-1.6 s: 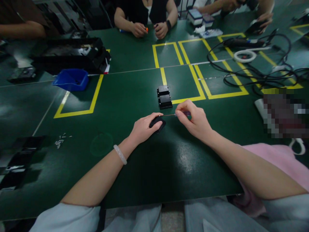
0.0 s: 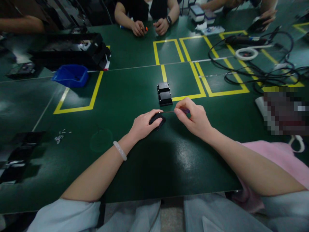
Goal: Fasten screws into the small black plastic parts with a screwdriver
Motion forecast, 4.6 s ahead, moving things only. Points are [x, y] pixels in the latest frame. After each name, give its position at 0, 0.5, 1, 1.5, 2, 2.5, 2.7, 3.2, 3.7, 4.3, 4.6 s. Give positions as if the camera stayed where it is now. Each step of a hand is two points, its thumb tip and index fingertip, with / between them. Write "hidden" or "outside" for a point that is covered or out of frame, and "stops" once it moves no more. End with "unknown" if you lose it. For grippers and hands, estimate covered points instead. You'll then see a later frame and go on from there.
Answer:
right hand: [175, 111]/[176, 112] [176, 109]/[176, 110] [177, 110]/[176, 107] [175, 112]/[172, 105] [176, 110]/[175, 105] [176, 111]/[174, 105] [176, 110]/[176, 110] [176, 111]/[176, 106] [175, 112]/[175, 108] [175, 111]/[177, 110] [173, 112]/[177, 111]

